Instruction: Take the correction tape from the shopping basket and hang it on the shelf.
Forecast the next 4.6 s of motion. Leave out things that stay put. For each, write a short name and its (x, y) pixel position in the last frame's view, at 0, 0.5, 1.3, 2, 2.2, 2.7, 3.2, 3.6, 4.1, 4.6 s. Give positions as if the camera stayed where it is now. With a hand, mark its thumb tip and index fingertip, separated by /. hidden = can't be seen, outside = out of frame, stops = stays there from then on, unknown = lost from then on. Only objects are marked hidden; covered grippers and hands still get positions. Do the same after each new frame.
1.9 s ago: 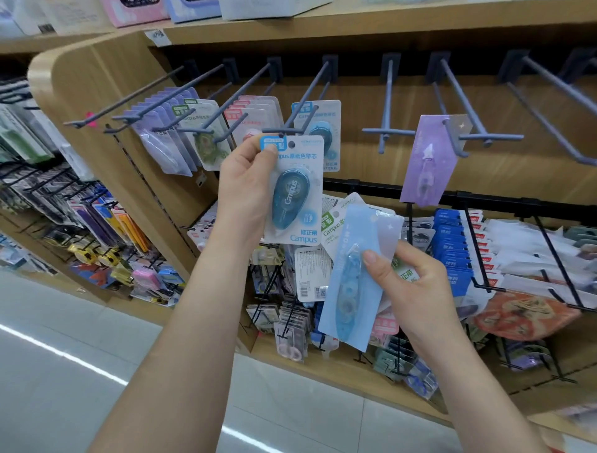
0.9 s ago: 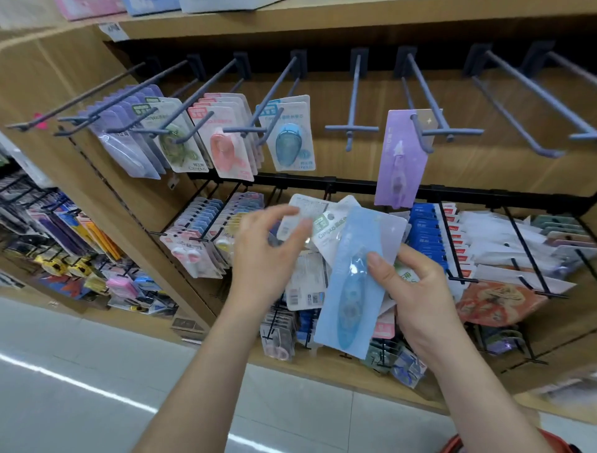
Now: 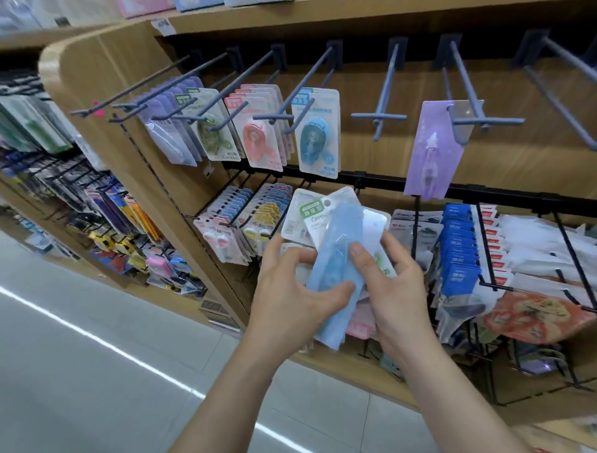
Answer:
light blue pen-style correction tape pack: (338, 273) (235, 244) (251, 245) (359, 200) (355, 203) (374, 151) (379, 143) stops
green Campus correction tape pack: (328, 218) (301, 249) (356, 250) (452, 267) (448, 265) (459, 261) (425, 261) (406, 265) (358, 246) (327, 252)
blue Campus correction tape pack: (303, 213) (312, 216) (369, 211) (492, 225) (487, 223) (492, 223) (396, 201) (411, 216) (407, 219) (371, 219)
pink Campus correction tape pack: (362, 319) (304, 303) (344, 303) (442, 331) (438, 329) (438, 321) (403, 322) (398, 333) (403, 309) (390, 298)
purple Campus correction tape pack: hidden hidden (306, 263) (390, 276) (388, 273) (393, 265) (364, 268) (359, 280) (334, 294) (323, 313)
left hand: (355, 288)/(326, 264) (241, 248)/(237, 242) (247, 231)/(249, 197) (369, 193)/(352, 135) (366, 192)/(356, 148) (376, 153)/(371, 113) (391, 233)/(387, 217) (379, 233)/(368, 219) (328, 223)/(345, 243) (303, 215)/(312, 241)
right hand: (353, 247)/(355, 225) (298, 254)/(301, 233) (342, 251)/(412, 196) (453, 276)/(563, 218) (450, 273)/(557, 216) (463, 263)/(557, 221) (421, 261)/(479, 221) (438, 265)/(432, 237) (380, 301)/(408, 230) (380, 273)/(401, 214)

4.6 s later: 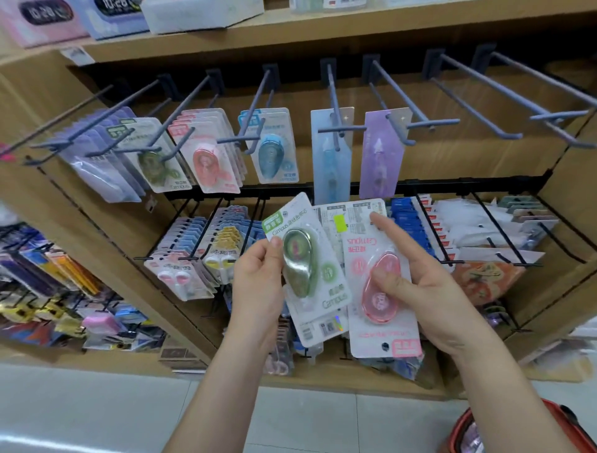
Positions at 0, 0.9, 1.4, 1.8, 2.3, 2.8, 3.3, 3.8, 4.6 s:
green Campus correction tape pack: (305, 262) (112, 228) (102, 209) (99, 196) (109, 196) (144, 171) (143, 165) stops
blue Campus correction tape pack: (347, 222) (162, 237) (149, 213) (143, 198) (141, 200) (160, 197) (176, 209) (164, 253) (154, 258)
pink Campus correction tape pack: (381, 291) (207, 287) (182, 265) (173, 254) (168, 256) (186, 249) (208, 260) (226, 265) (245, 249)
purple Campus correction tape pack: (322, 322) (159, 294) (139, 271) (130, 261) (124, 262) (150, 248) (165, 265) (185, 257) (215, 245)
left hand: (277, 231)/(289, 255) (85, 183)/(95, 199) (78, 168)/(80, 174) (74, 152)/(74, 164) (82, 154)/(89, 160) (116, 144)/(117, 138) (161, 212)/(181, 221) (157, 272)/(182, 271) (155, 236)/(162, 225)
right hand: (368, 271)/(371, 213) (200, 268)/(196, 228) (179, 248)/(174, 208) (169, 240)/(162, 198) (160, 240)/(164, 198) (184, 230)/(184, 192) (202, 242)/(209, 203) (226, 230)/(215, 231) (227, 232)/(264, 179)

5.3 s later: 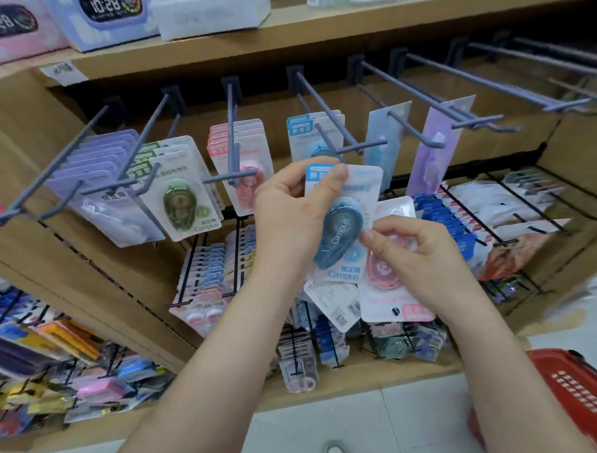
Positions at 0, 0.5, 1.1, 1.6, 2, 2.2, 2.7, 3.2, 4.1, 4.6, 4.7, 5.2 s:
blue Campus correction tape pack: (341, 224) (336, 211) (315, 159) stops
pink Campus correction tape pack: (391, 263) (386, 251) (407, 240) (394, 239) (359, 255) (339, 229) (289, 250) (243, 244) (243, 239) (249, 228) (249, 226) (249, 208)
purple Campus correction tape pack: (336, 299) (333, 288) (351, 264) (303, 242) (318, 263) (311, 276) (288, 310) (297, 286) (278, 287) (279, 278) (277, 277) (281, 281)
left hand: (341, 169)/(342, 166) (327, 202)/(308, 173) (309, 185)/(300, 165) (280, 264)/(292, 237) (300, 325)/(324, 282) (291, 263)/(280, 227) (271, 217)/(273, 215) (220, 227)/(225, 181) (234, 210)/(225, 191) (235, 178)/(236, 172) (227, 172)/(235, 170) (223, 189)/(218, 191)
right hand: (359, 234)/(357, 244) (354, 216)/(351, 225) (400, 225)/(429, 179) (390, 221)/(380, 214) (333, 233)/(325, 249) (318, 239)/(306, 246) (286, 279)/(273, 289) (294, 260)/(285, 268) (275, 260)/(263, 264) (274, 246)/(265, 253) stops

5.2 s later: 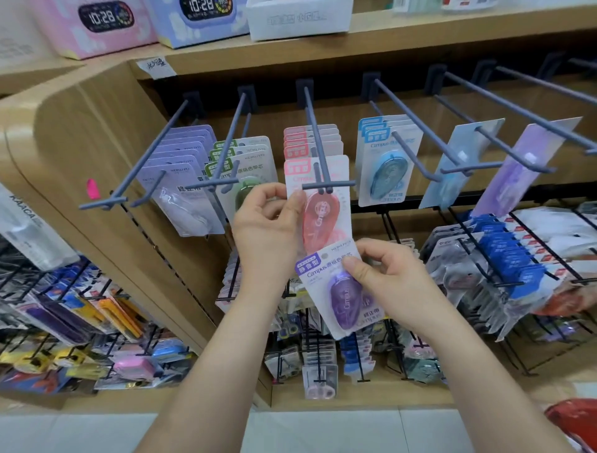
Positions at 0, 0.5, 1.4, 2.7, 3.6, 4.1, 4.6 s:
pink Campus correction tape pack: (320, 213) (315, 190) stops
purple Campus correction tape pack: (341, 290) (359, 261) (422, 325) (595, 206) (563, 157) stops
left hand: (298, 192)/(295, 194) (293, 203)/(299, 200) (425, 293)/(427, 299) outside (591, 219)/(553, 204) outside outside
right hand: (343, 256)/(332, 261) (368, 233)/(359, 230) (434, 367)/(428, 350) outside outside outside outside

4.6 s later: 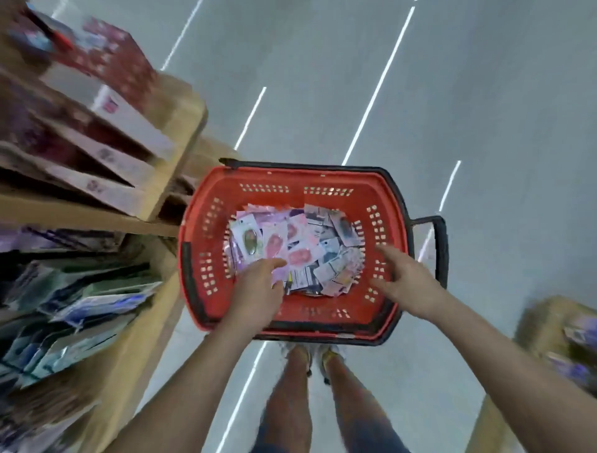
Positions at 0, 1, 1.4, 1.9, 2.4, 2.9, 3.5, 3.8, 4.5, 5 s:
pink Campus correction tape pack: (300, 255) (289, 221) (296, 230) (304, 243) (290, 245) hidden hidden hidden hidden hidden
blue Campus correction tape pack: hidden (323, 240) (325, 222) (319, 226) (281, 190) hidden hidden hidden hidden hidden
left hand: (277, 284)/(284, 264) (296, 223)/(290, 216) (293, 220)/(287, 214) (309, 226)/(301, 219) (291, 218)/(289, 200) unknown
right hand: (368, 282)/(371, 249) (336, 249)/(345, 235) (320, 239)/(319, 232) (305, 231)/(308, 218) (283, 227)/(287, 185) unknown

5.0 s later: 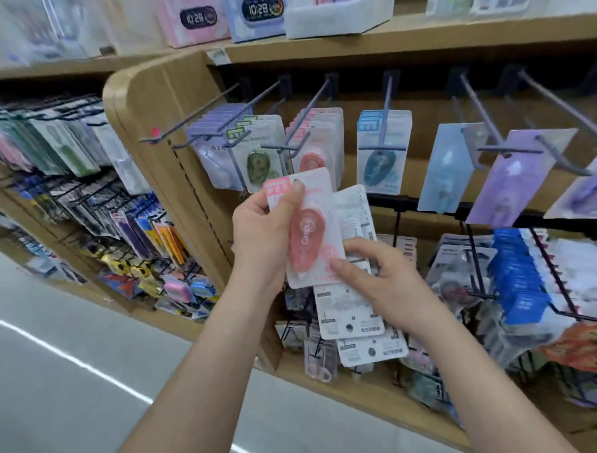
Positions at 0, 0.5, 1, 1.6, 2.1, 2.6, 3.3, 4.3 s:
pink Campus correction tape pack: (308, 229) (292, 196) (300, 168) (311, 157) stops
blue Campus correction tape pack: (348, 294) (306, 260) (316, 245) (323, 245) (312, 257) (307, 249) (367, 202) (370, 172)
blue Campus correction tape pack: (354, 215) (334, 205) (352, 204) (362, 200) (370, 227) (347, 221) (407, 221) (424, 231)
white-backed correction tape pack: (371, 344) (322, 311) (329, 299) (337, 306) (358, 313) (347, 319) (371, 308) (395, 307)
left hand: (297, 186)/(305, 193) (280, 155)/(290, 157) (307, 182)/(290, 157) (332, 259)/(330, 242) (291, 266)/(299, 247) (285, 227)/(289, 204) (377, 160)/(373, 152) (367, 179)/(361, 158)
right hand: (329, 260)/(322, 259) (311, 229)/(301, 233) (319, 240)/(327, 238) (352, 226)/(344, 202) (361, 248)/(341, 246) (317, 269)/(319, 252) (370, 241)/(358, 250) (406, 248)/(422, 205)

